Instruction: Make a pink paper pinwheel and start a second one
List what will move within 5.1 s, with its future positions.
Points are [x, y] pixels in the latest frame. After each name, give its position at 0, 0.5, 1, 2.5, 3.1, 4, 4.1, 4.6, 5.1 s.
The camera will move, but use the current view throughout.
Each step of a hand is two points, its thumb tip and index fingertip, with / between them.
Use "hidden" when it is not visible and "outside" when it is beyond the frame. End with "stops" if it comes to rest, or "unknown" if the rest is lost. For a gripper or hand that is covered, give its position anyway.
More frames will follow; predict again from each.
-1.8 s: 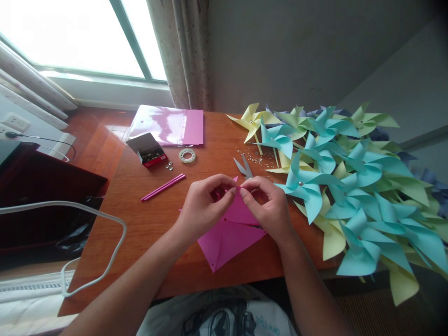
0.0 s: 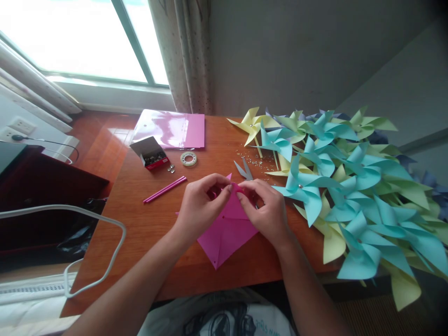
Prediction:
right hand: [240, 193]/[237, 190] [240, 193]/[237, 186] [240, 194]/[236, 194] [242, 191]/[241, 196] [243, 192]/[241, 196] [242, 194]/[236, 192] [242, 195]/[236, 191] [250, 190]/[236, 193] [246, 189]/[242, 190]

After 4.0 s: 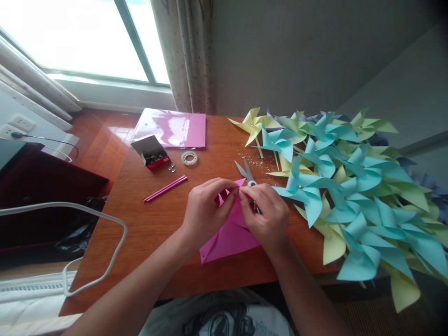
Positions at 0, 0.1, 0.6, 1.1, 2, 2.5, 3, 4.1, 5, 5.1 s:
scissors with black and white handles: [251, 182] [251, 182] [251, 182] [251, 182] [251, 182] [253, 185] [253, 186] [254, 202] stops
left hand: [235, 192]/[239, 194] [236, 192]/[240, 194] [237, 190]/[238, 191] [240, 194]/[240, 196] [243, 195]/[240, 197] [243, 192]/[239, 196] [243, 189]/[237, 192] [244, 193]/[243, 193] stops
right hand: [243, 194]/[237, 191] [243, 195]/[237, 191] [251, 190]/[237, 192] [247, 189]/[243, 190] [245, 192]/[242, 193] [264, 208]/[266, 192] [261, 213]/[266, 198] [256, 225]/[261, 199] stops

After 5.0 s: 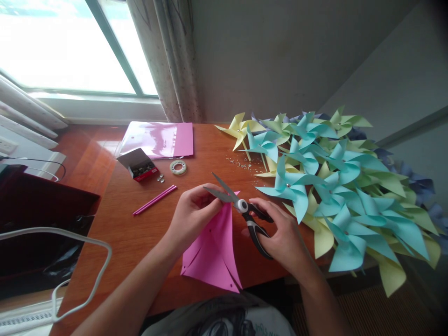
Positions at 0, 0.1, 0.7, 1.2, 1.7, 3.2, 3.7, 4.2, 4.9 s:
scissors with black and white handles: [242, 206] [241, 206] [242, 206] [258, 191] [244, 187] stops
right hand: [245, 230]/[248, 203] [245, 229]/[249, 202] [247, 227]/[249, 203] [254, 212]/[256, 197] [248, 211]/[252, 190] [252, 211]/[253, 197] [245, 208]/[240, 205] [232, 200]/[229, 202] [242, 190]/[242, 200]

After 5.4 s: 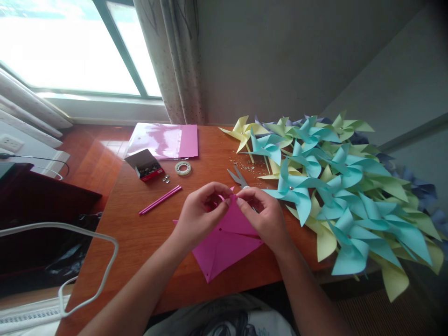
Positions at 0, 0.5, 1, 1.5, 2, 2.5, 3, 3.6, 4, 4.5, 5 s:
pink paper square with diagonal cuts: [221, 230] [221, 232] [217, 233] [229, 214] [234, 209] [224, 220] [219, 216] [217, 220] stops
left hand: [233, 200]/[233, 199] [234, 201]/[232, 202] [233, 198]/[230, 204] [208, 179]/[206, 176] [221, 185]/[217, 184] [224, 196]/[220, 201] [219, 190]/[220, 182] [228, 199]/[231, 200] [231, 197]/[231, 200] [229, 193]/[229, 199] [234, 200]/[232, 201]
right hand: [237, 200]/[235, 201] [237, 203]/[235, 204] [237, 205]/[234, 206] [257, 193]/[257, 191] [264, 192]/[265, 190] [238, 189]/[234, 184] [232, 191]/[233, 190] [235, 191]/[234, 189] [234, 194]/[231, 195] [233, 198]/[228, 197] [235, 194]/[230, 196]

